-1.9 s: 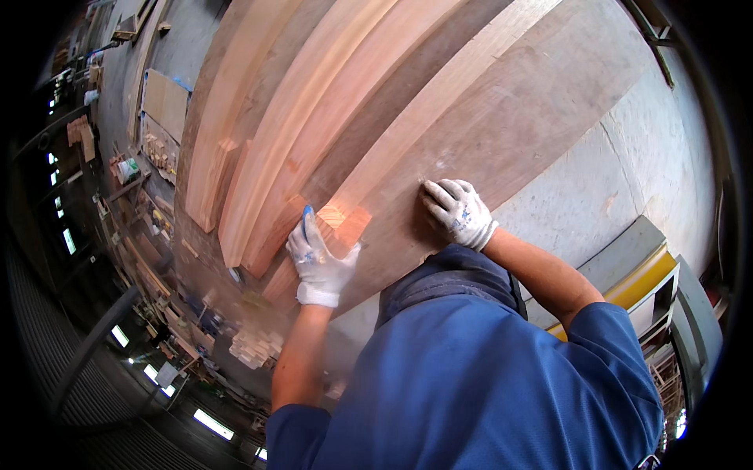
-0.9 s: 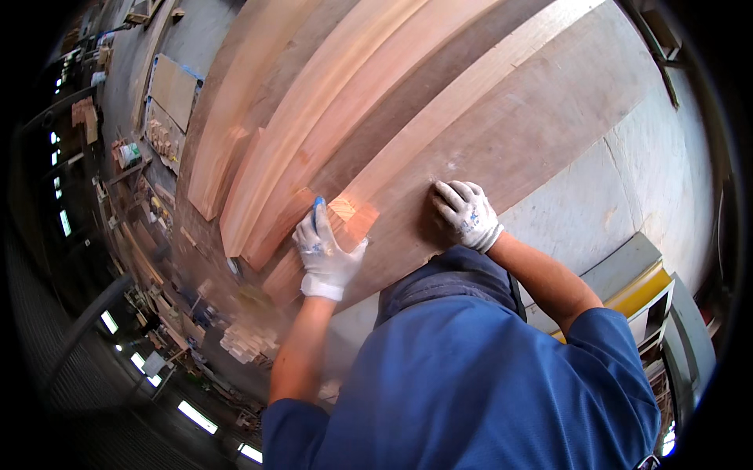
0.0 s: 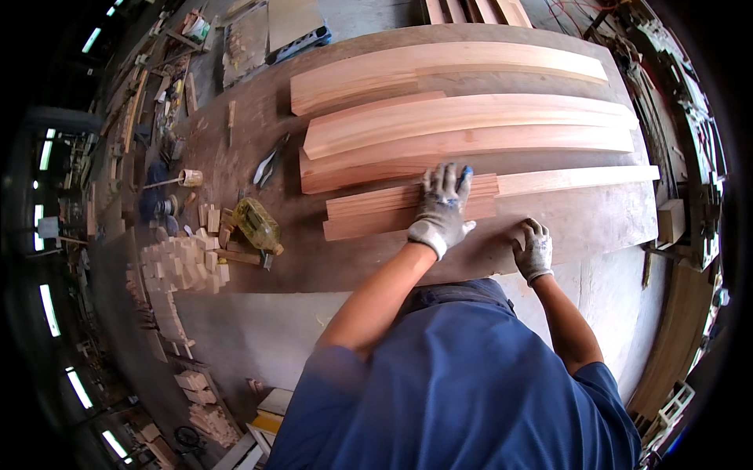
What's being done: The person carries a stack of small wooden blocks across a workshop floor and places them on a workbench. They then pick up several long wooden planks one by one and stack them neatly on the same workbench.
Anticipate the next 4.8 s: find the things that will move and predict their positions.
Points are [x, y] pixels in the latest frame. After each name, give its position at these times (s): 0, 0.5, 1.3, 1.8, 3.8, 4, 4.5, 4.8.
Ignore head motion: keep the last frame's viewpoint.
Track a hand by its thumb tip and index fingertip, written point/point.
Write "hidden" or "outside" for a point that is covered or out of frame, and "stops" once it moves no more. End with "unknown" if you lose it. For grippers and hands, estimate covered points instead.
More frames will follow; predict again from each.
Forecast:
short reddish wooden board: [402, 209] [413, 207] [413, 208] [419, 208] [419, 233] stops
long pale wooden plank: [529, 183] [529, 183] [529, 183] [541, 182] [545, 217] stops
left hand: [472, 222]/[464, 169] [347, 227]/[320, 214] [344, 222]/[325, 214] [362, 241]/[351, 187] [361, 274]/[344, 242] stops
right hand: [517, 243]/[523, 226] [475, 234]/[500, 198] [481, 228]/[494, 195] [483, 222]/[487, 171] [493, 250]/[499, 231] stops

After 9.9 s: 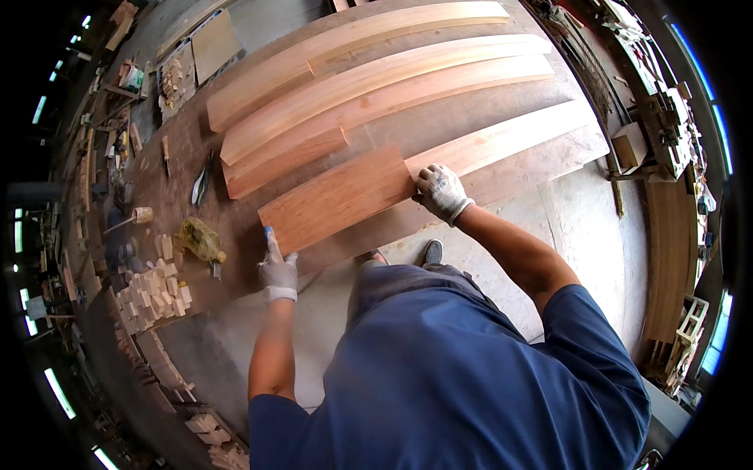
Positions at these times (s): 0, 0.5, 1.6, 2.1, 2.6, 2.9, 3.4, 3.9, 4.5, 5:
left hand: [294, 255]/[268, 228] [295, 253]/[269, 226] [296, 255]/[270, 225] [294, 256]/[275, 227] [297, 256]/[274, 227] [308, 226]/[284, 203] [351, 173]/[340, 166] [386, 153]/[378, 146] [306, 189]/[302, 186] [277, 222]/[258, 208]
right hand: [417, 198]/[422, 191] [418, 198]/[423, 190] [428, 205]/[430, 189] [421, 196]/[426, 188] [420, 197]/[425, 191] [424, 199]/[427, 194] [444, 231]/[452, 204] [441, 233]/[449, 208] [440, 232]/[449, 208] [433, 215]/[441, 196]

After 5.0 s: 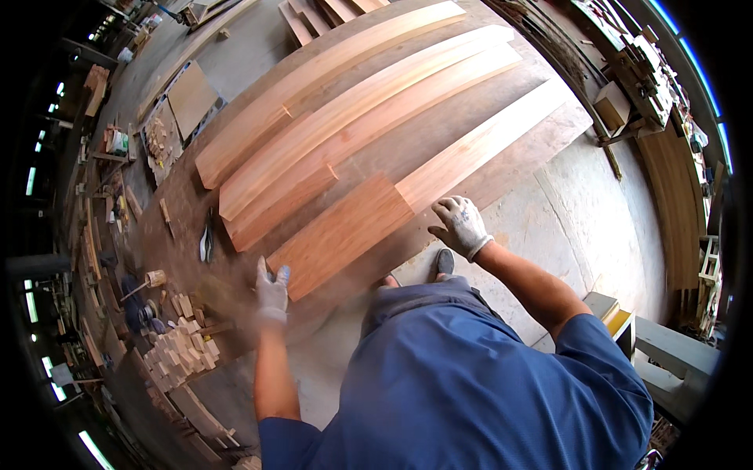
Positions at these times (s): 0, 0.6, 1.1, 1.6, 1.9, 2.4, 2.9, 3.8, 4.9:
left hand: [286, 267]/[265, 256] [310, 295]/[283, 275] [310, 296]/[287, 274] [312, 294]/[287, 273] [312, 293]/[286, 273] [315, 294]/[274, 278] [315, 290]/[275, 277] [292, 273]/[286, 267] [374, 241]/[364, 210]
right hand: [432, 231]/[436, 211] [416, 218]/[419, 209] [421, 215]/[421, 207] [419, 215]/[422, 207] [419, 215]/[421, 206] [417, 218]/[421, 210] [418, 214]/[421, 207] [416, 217]/[419, 210] [490, 281]/[498, 284]

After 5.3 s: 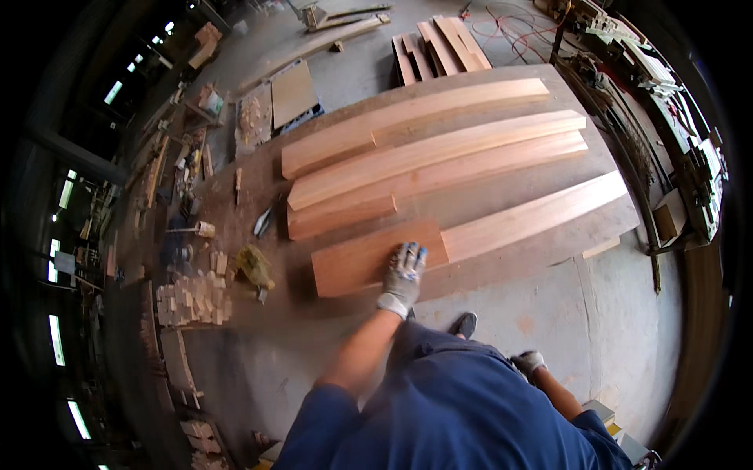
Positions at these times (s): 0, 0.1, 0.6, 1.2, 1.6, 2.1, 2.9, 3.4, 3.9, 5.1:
long plank with attached reddish block: [412, 156] [412, 156] [412, 156] [412, 156] [412, 156] [413, 169] [398, 171] [395, 166] [400, 161] [406, 168]
long plank with attached reddish block: [419, 181] [419, 181] [419, 181] [419, 181] [419, 181] [419, 181] [419, 181] [419, 181] [419, 181] [413, 197]
left hand: [413, 271]/[420, 250] [396, 277]/[401, 257] [341, 298]/[335, 279] [341, 314]/[319, 303] [344, 311]/[322, 304] [363, 322]/[331, 312] [298, 275]/[285, 274] [313, 216]/[288, 215] [319, 211]/[308, 208] [325, 224]/[299, 223]
right hand: [511, 359]/[517, 362] [509, 351]/[513, 353] [505, 334]/[510, 338] [478, 288]/[489, 294] [447, 210]/[457, 206] [424, 183]/[417, 151] [414, 182]/[406, 153] [414, 179]/[409, 153] [418, 173]/[417, 149] [417, 179]/[402, 143]

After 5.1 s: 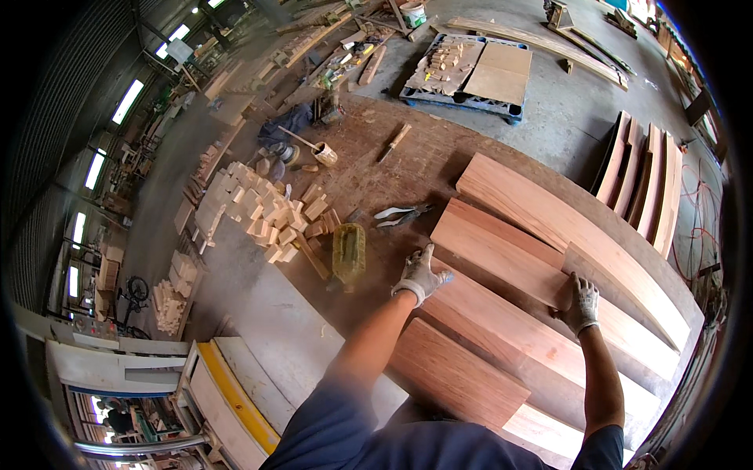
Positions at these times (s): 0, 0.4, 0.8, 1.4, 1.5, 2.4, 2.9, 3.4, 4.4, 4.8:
left hand: [450, 275]/[428, 244] [449, 275]/[428, 244] [449, 276]/[428, 245] [449, 276]/[427, 245] [449, 275]/[427, 244] [441, 275]/[424, 244] [483, 273]/[482, 230] [481, 270]/[492, 240] [420, 279]/[409, 259] [423, 352]/[410, 314]
right hand: [553, 315]/[576, 273] [553, 314]/[575, 272] [553, 313]/[575, 272] [552, 313]/[574, 273] [552, 313]/[573, 272] [550, 312]/[572, 274] [550, 311]/[571, 275] [543, 312]/[565, 276] [552, 379]/[578, 337] [556, 370]/[579, 335]

